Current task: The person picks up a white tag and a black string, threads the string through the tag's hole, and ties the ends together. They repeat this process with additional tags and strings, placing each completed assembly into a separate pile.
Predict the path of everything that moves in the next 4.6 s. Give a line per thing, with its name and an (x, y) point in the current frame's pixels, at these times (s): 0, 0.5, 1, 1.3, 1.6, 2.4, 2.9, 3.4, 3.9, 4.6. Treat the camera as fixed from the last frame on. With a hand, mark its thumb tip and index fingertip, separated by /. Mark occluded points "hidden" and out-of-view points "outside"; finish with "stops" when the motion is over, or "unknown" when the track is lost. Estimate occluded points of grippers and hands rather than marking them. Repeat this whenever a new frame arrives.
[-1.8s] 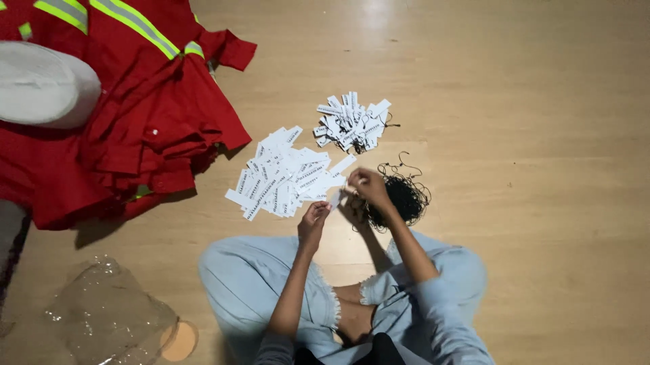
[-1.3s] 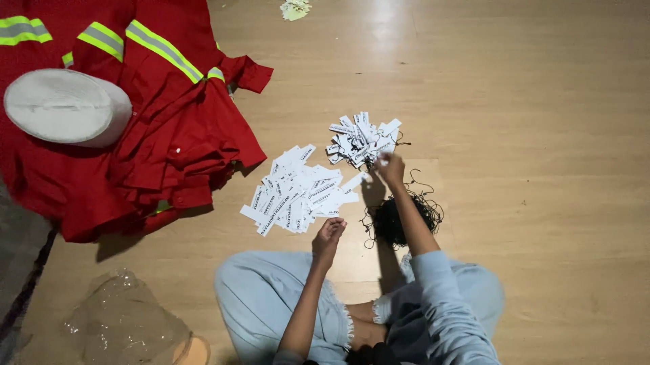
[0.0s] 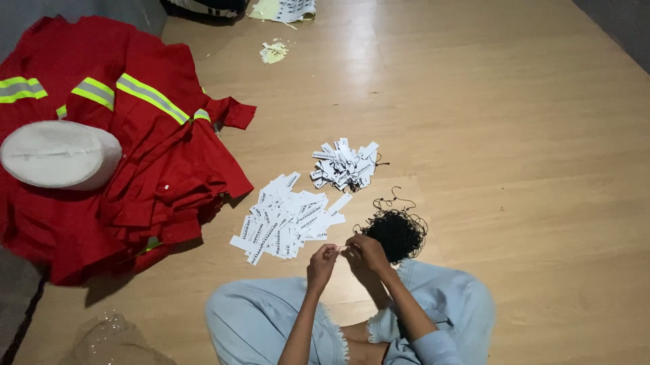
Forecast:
white paper tag: hidden hidden hidden (299, 240) (300, 238) (334, 247) (334, 252) stops
black string: (343, 249) (342, 235) (365, 233) (345, 256) (341, 257) (345, 246) stops
left hand: (339, 248)/(338, 248) (320, 241)/(321, 241) (303, 247)/(295, 241) (302, 249)/(297, 239) (297, 246)/(295, 237) (330, 251)/(334, 243) (335, 253)/(338, 246) (339, 254)/(341, 247) (345, 254)/(346, 248) (341, 249)/(344, 246)
right hand: (349, 247)/(347, 245) (375, 225)/(373, 224) (372, 230)/(368, 228) (347, 255)/(342, 253) (345, 258)/(340, 255) (348, 242)/(345, 243) (345, 248)/(343, 248) stops

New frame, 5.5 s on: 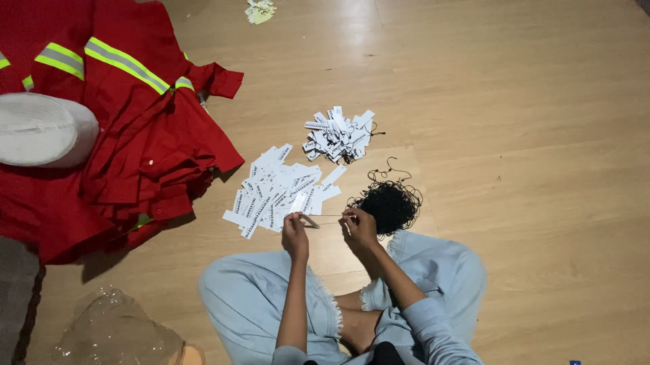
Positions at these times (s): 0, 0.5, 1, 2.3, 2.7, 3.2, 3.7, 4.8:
white paper tag: (309, 221) (296, 213) (324, 228) (331, 232) (331, 232) (331, 230) (331, 228) (338, 229)
black string: (325, 215) (327, 212) (327, 222) (336, 223) stops
left hand: (295, 214)/(298, 214) (287, 213)/(293, 211) (311, 211)/(312, 217) (337, 223)/(334, 220) (335, 224)/(330, 221) (332, 222)/(328, 219) stops

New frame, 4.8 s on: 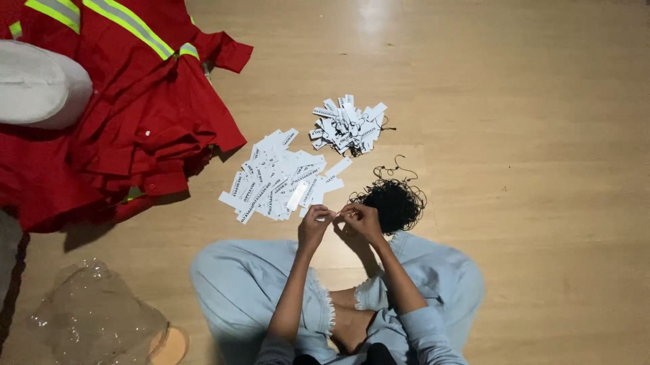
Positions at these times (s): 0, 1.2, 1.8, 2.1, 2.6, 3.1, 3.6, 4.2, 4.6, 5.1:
white paper tag: (339, 224) (354, 107) hidden hidden hidden hidden hidden hidden hidden hidden
black string: (336, 216) (363, 128) hidden hidden hidden hidden hidden hidden hidden hidden
black string: hidden hidden hidden hidden (345, 220) (339, 209) (344, 206) (337, 216) stops
left hand: (335, 215)/(327, 211) (325, 215)/(317, 211) (315, 220)/(314, 204) (316, 215)/(307, 201) (342, 225)/(342, 219) (322, 213)/(320, 214) (301, 210)/(301, 210) (340, 223)/(340, 223) (320, 215)/(309, 206) (308, 213)/(305, 211)
right hand: (342, 216)/(341, 210) (363, 136)/(362, 130) (372, 205)/(372, 203) (373, 195)/(373, 196) (347, 225)/(342, 222) (374, 203)/(370, 202) (378, 204)/(376, 202) (339, 214)/(332, 209) (341, 217)/(336, 216) (341, 217)/(339, 215)

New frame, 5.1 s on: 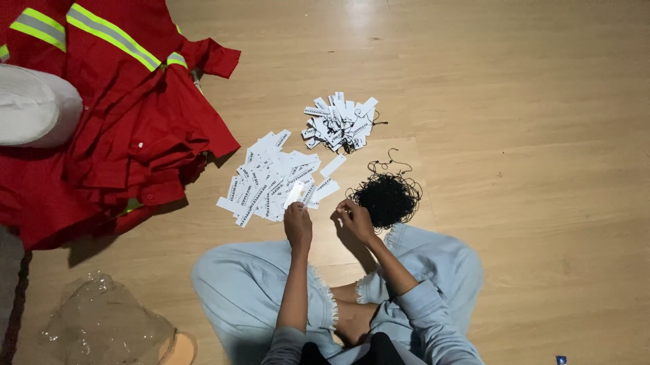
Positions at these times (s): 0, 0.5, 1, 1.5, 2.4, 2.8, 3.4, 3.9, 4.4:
white paper tag: (300, 206) (329, 223) (330, 223) (333, 223) (331, 224) (332, 220) (334, 221) (333, 222) (328, 231)
left hand: (305, 208)/(303, 206) (327, 215)/(326, 205) (329, 211)/(326, 212) (329, 213)/(329, 212) (334, 216)/(332, 212) (332, 216)/(331, 211) stops

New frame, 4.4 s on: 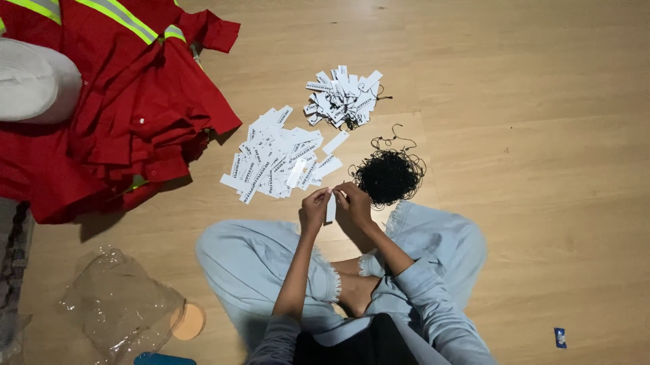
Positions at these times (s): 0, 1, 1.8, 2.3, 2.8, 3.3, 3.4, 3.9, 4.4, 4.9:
white paper tag: (330, 208) (308, 187) (330, 200) (334, 201) (334, 202) (335, 202) (335, 202) (332, 198) (333, 186) (329, 63)
black string: (333, 190) (326, 186) (336, 190) (337, 191) (337, 191) (337, 191) (337, 191) (334, 191) (337, 165) (348, 82)
left hand: (330, 190)/(330, 189) (294, 185)/(301, 186) (330, 189)/(331, 186) (334, 192)/(334, 189) (333, 191)/(335, 190) (335, 192)/(336, 191) (336, 193)/(337, 192) (328, 187)/(324, 187) (315, 194)/(305, 182) (306, 191)/(303, 188)
right hand: (334, 191)/(333, 190) (346, 189)/(344, 186) (342, 187)/(339, 183) (339, 188)/(338, 184) (339, 187)/(338, 182) (339, 192)/(338, 186) (337, 191)/(334, 185) (340, 192)/(338, 186) (337, 157)/(337, 154) (354, 91)/(358, 88)

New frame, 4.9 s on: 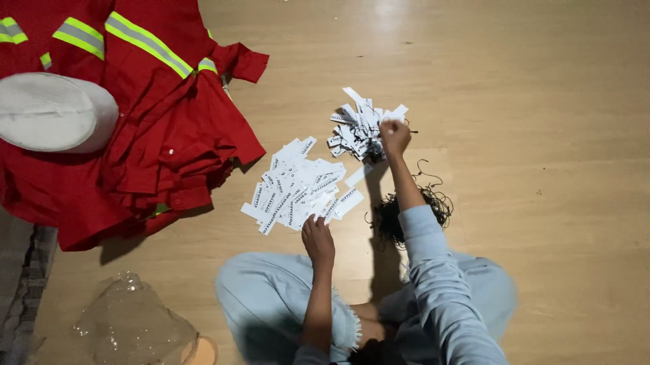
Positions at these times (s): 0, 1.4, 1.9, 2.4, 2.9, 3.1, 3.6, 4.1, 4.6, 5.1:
white paper tag: hidden (343, 221) (337, 218) (337, 221) (354, 222) (355, 235) (350, 237) (351, 239) (350, 234) (329, 220)
black string: hidden (356, 229) (359, 220) (364, 217) (365, 210) (363, 214) (362, 216) (361, 216) (360, 219) (349, 221)
left hand: (327, 225)/(323, 221) (353, 231)/(343, 222) (347, 222)/(350, 226) (344, 224)/(348, 229) (354, 232)/(353, 226) (359, 234)/(356, 230) (354, 234)/(349, 222) (359, 236)/(353, 223) (352, 228)/(355, 224) (317, 217)/(321, 218)
right hand: (379, 126)/(383, 124) (353, 233)/(350, 231) (371, 217)/(370, 214) (390, 203)/(394, 201) (362, 218)/(360, 207) (359, 224)/(359, 226) (356, 225)/(357, 221) (357, 227)/(356, 221) (357, 228)/(360, 222) (369, 222)/(368, 216)

